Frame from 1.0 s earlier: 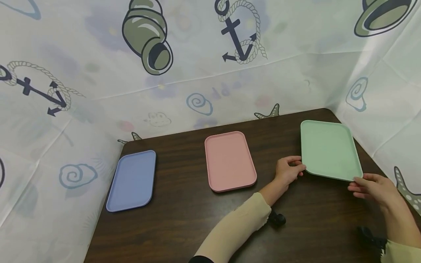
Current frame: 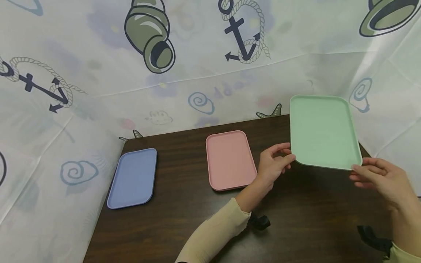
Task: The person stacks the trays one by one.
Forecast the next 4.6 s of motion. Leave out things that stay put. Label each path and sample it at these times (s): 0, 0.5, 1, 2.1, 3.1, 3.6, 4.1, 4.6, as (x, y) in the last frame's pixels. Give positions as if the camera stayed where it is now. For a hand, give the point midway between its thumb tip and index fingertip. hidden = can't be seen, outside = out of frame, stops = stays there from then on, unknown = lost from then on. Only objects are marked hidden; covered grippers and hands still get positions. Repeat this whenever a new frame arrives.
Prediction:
green tray: (324, 132) (297, 130) (267, 136) (234, 152) (231, 157) stops
left hand: (288, 151) (263, 153) (237, 161) (209, 178) stops
right hand: (349, 164) (322, 163) (293, 165) (258, 175) (251, 178) stops

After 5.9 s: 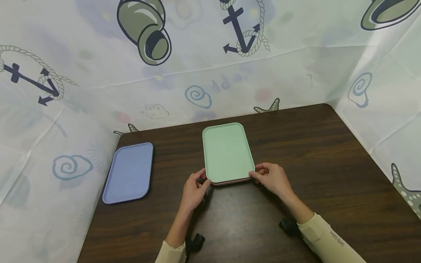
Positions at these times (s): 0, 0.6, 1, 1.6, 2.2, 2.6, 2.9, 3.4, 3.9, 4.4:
blue tray: (129, 172) (129, 172) (129, 172) (129, 172) (129, 172) (129, 172) (129, 172) (129, 172) (134, 174) (140, 174)
left hand: (203, 174) (201, 179) (179, 185) (127, 193) (99, 199) (101, 195) (100, 194) (100, 195) (106, 197) (117, 200)
right hand: (246, 171) (247, 171) (243, 168) (199, 196) (173, 195) (160, 189) (158, 186) (155, 186) (156, 184) (160, 179)

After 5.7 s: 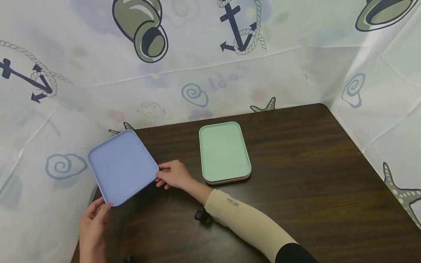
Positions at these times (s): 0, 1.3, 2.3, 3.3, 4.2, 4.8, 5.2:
blue tray: (122, 167) (156, 142) (191, 134) (211, 140) (220, 146) (223, 147) (223, 148)
left hand: (107, 198) (137, 178) (166, 168) (185, 169) (194, 171) (198, 170) (198, 170)
right hand: (152, 170) (188, 152) (222, 151) (237, 161) (241, 166) stops

